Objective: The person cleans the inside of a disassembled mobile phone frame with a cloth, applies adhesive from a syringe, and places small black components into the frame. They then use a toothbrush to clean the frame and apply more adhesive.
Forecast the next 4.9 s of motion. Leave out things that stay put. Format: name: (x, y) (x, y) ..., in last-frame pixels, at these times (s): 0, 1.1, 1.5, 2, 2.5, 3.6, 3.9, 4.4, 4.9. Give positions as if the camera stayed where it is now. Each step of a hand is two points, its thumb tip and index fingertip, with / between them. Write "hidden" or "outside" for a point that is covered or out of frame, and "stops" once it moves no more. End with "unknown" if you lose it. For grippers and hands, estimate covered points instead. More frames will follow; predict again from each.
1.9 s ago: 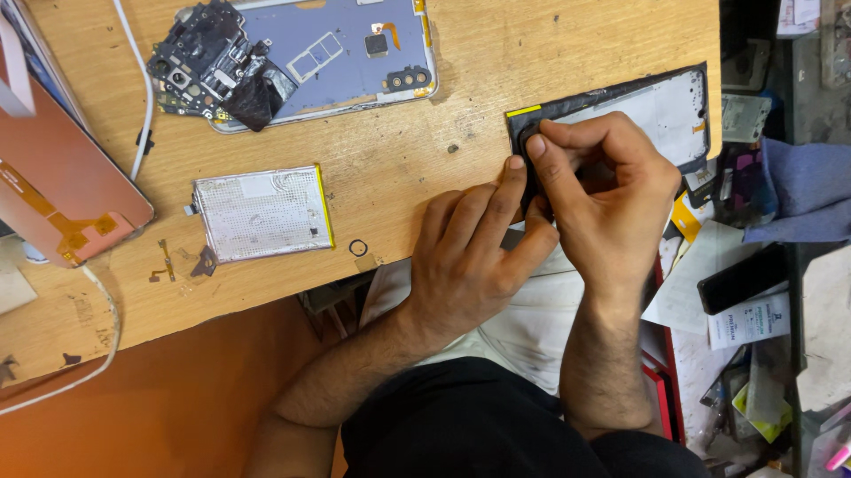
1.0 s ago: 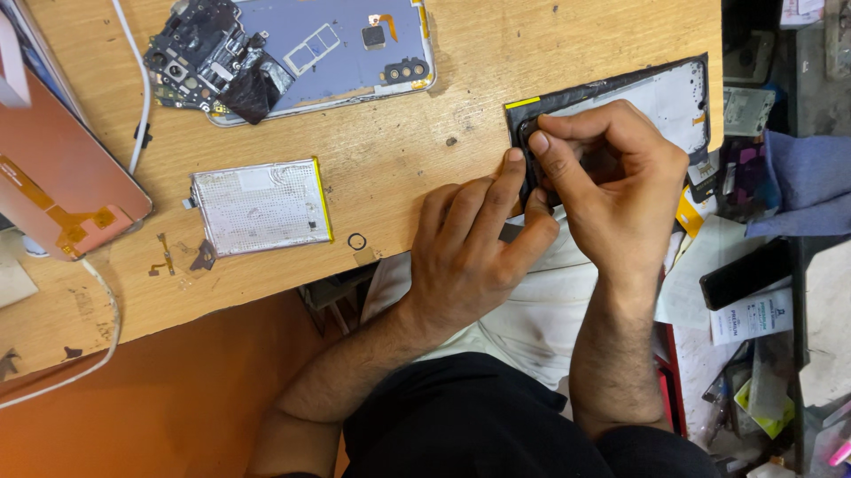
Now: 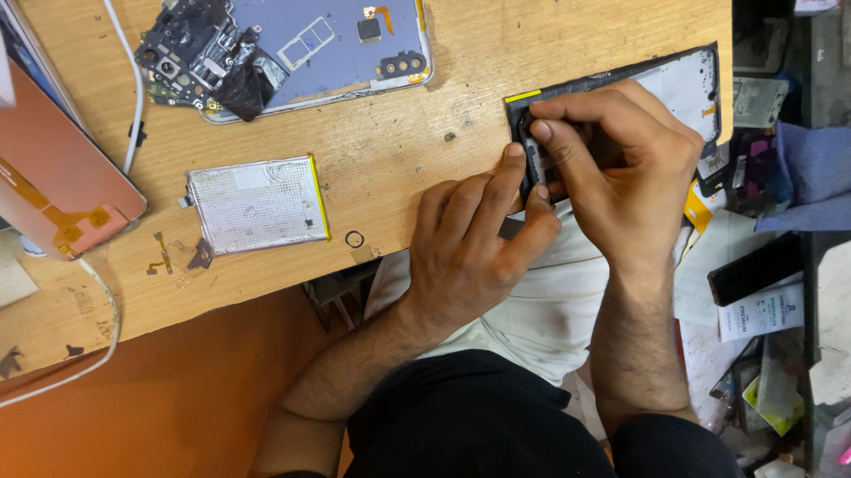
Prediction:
grey phone frame with black rim: (620, 122) (648, 87) (643, 92) (647, 89) (648, 91) (653, 87) stops
small grey scraping blade: (528, 122) (624, 77) (624, 71) (617, 69) (624, 70) (587, 94) (586, 99) (570, 108) (560, 119)
left hand: (544, 202)/(534, 205) (595, 197)/(596, 151) (594, 198)/(592, 146) (603, 195)/(596, 144) (603, 193)/(597, 145) (591, 179)/(587, 152) (584, 183)/(581, 169) (585, 183)/(569, 178) (585, 181)/(555, 204)
right hand: (544, 118)/(548, 101) (630, 85)/(650, 57) (631, 83)/(649, 58) (626, 71)/(637, 66) (635, 64)/(640, 69) (597, 88)/(605, 92) (593, 91)/(603, 96) (581, 105)/(594, 106) (572, 121)/(581, 121)

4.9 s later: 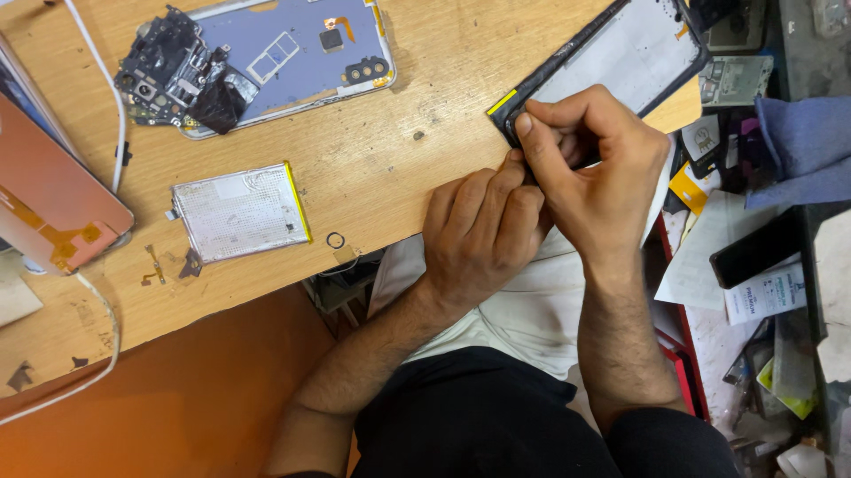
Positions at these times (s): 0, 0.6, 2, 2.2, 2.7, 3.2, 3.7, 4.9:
small grey scraping blade: (517, 117) (518, 104) (523, 99) (521, 101) (512, 108) (514, 105) (511, 112) (503, 120)
left hand: (548, 175)/(520, 200) (547, 174)/(532, 165) stops
right hand: (528, 117)/(537, 117) (523, 102)/(536, 105) (533, 103)/(544, 103) (531, 100)/(541, 105) (525, 109)/(532, 107) (527, 108)/(536, 108) (519, 110)/(531, 116) (515, 121)/(525, 108)

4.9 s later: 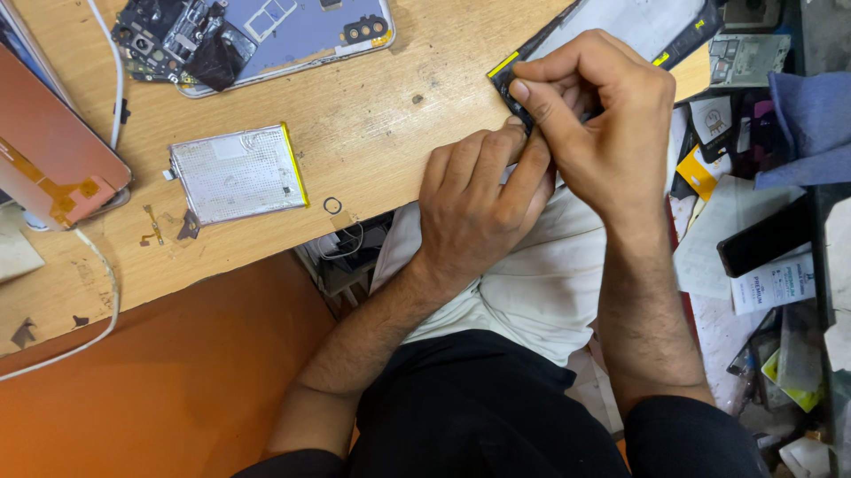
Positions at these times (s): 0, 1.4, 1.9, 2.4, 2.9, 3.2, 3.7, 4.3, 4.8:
small grey scraping blade: (509, 81) (577, 12) (579, 11) (571, 7) (559, 21) (556, 15) (546, 32) (524, 61) (611, 35)
left hand: (541, 152)/(536, 131) (574, 143)/(553, 90) (575, 142)/(559, 91) (569, 139)/(558, 88) (563, 140)/(556, 94) (563, 142)/(549, 101) (552, 138)/(544, 103) (547, 138)/(538, 121) (560, 154)/(546, 114)
right hand: (522, 83)/(533, 68) (589, 22)/outside (589, 16)/(597, 8) (584, 1)/(594, 4) (567, 14)/(578, 18) (567, 6)/(578, 11) (560, 34)/(570, 39) (531, 50)/(543, 58) (629, 40)/(642, 32)

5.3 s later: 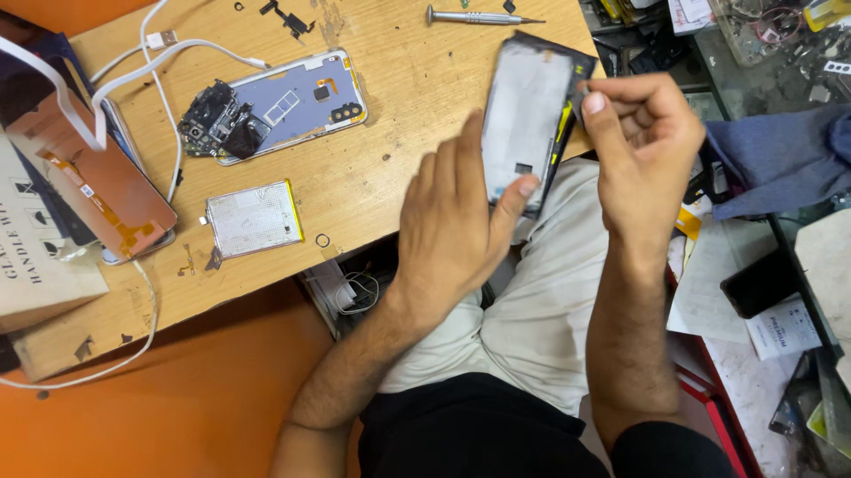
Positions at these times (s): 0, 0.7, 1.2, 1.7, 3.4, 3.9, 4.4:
grey phone frame with black rim: (524, 125) (523, 162) (502, 141) (468, 114) (476, 104) (497, 97) (572, 46)
black LCD combo pouch with yellow print: (564, 117) (530, 161) (513, 95) (463, 59) hidden (480, 55) (533, 107)
small grey scraping blade: (582, 93) (532, 90) (563, 77) (593, 64) hidden (561, 32) outside
left hand: (531, 183)/(471, 115) (490, 152)/(498, 109) (474, 149)/(434, 103) (447, 126)/(415, 84) (475, 259)/(467, 250) (501, 271)/(499, 256) (491, 139)/(456, 90)
right hand: (596, 97)/(602, 92) (542, 94)/(548, 87) (644, 88)/(652, 80) (609, 51)/(618, 52) unknown

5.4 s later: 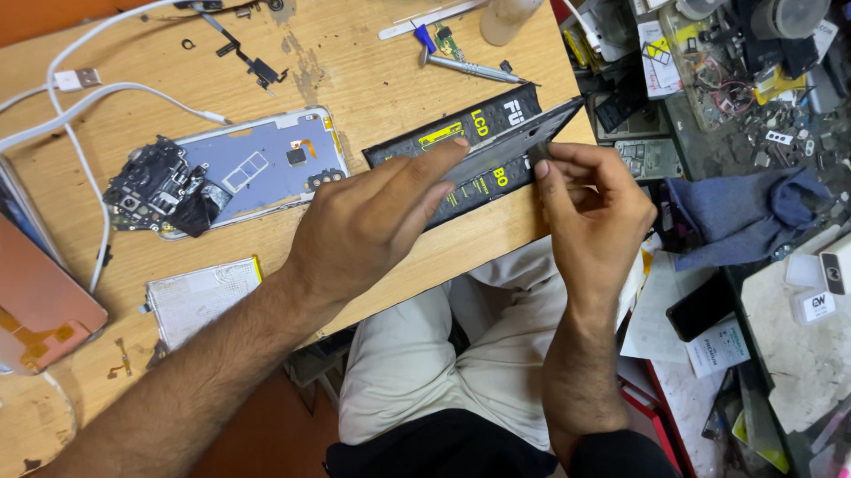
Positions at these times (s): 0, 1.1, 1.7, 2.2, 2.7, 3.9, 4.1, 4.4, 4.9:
small grey scraping blade: (539, 157) (529, 151) (509, 166) (517, 155) (505, 165) (495, 166) (486, 172) (500, 162) (484, 170)
right hand: (544, 165)/(559, 150) (534, 154)/(542, 156) (519, 169)/(529, 171) (515, 155)/(523, 160) (516, 161)/(519, 168) (504, 175)/(507, 170) (498, 181)/(505, 183) (500, 167)/(510, 180) (473, 184)/(480, 197)

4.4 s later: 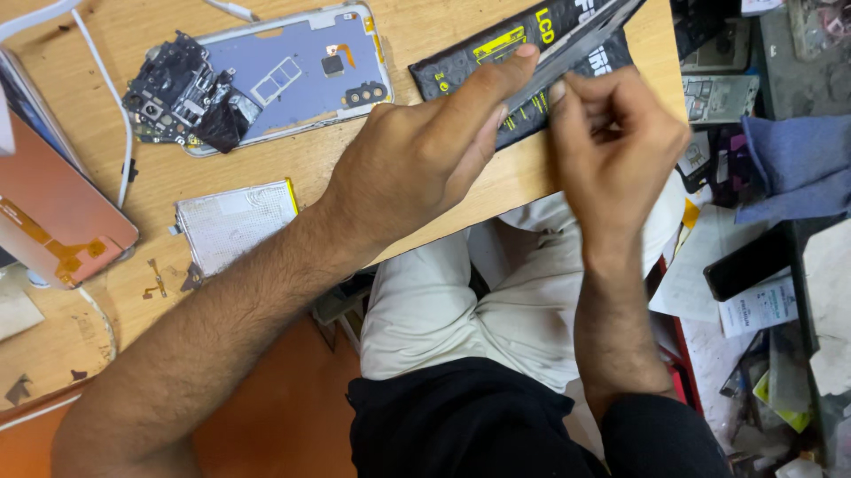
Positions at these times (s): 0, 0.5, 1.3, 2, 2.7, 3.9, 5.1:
grey phone frame with black rim: (548, 69) (548, 65) (532, 63) (529, 61) (568, 41) (586, 71) (578, 61)
small grey scraping blade: (555, 82) (536, 91) (504, 105) (499, 108) hidden (603, 52) (629, 32)
left hand: (505, 119)/(520, 62) (499, 113)/(512, 52) (495, 107)/(508, 44) (489, 107)/(505, 40) (492, 114)/(514, 36) (515, 126)/(545, 59) (505, 121)/(527, 49)
right hand: (555, 88)/(563, 106) (523, 107)/(529, 124) (502, 110)/(511, 119) (506, 116)/(517, 132) (503, 131)/(510, 136) (606, 54)/(615, 63) (639, 36)/(646, 32)

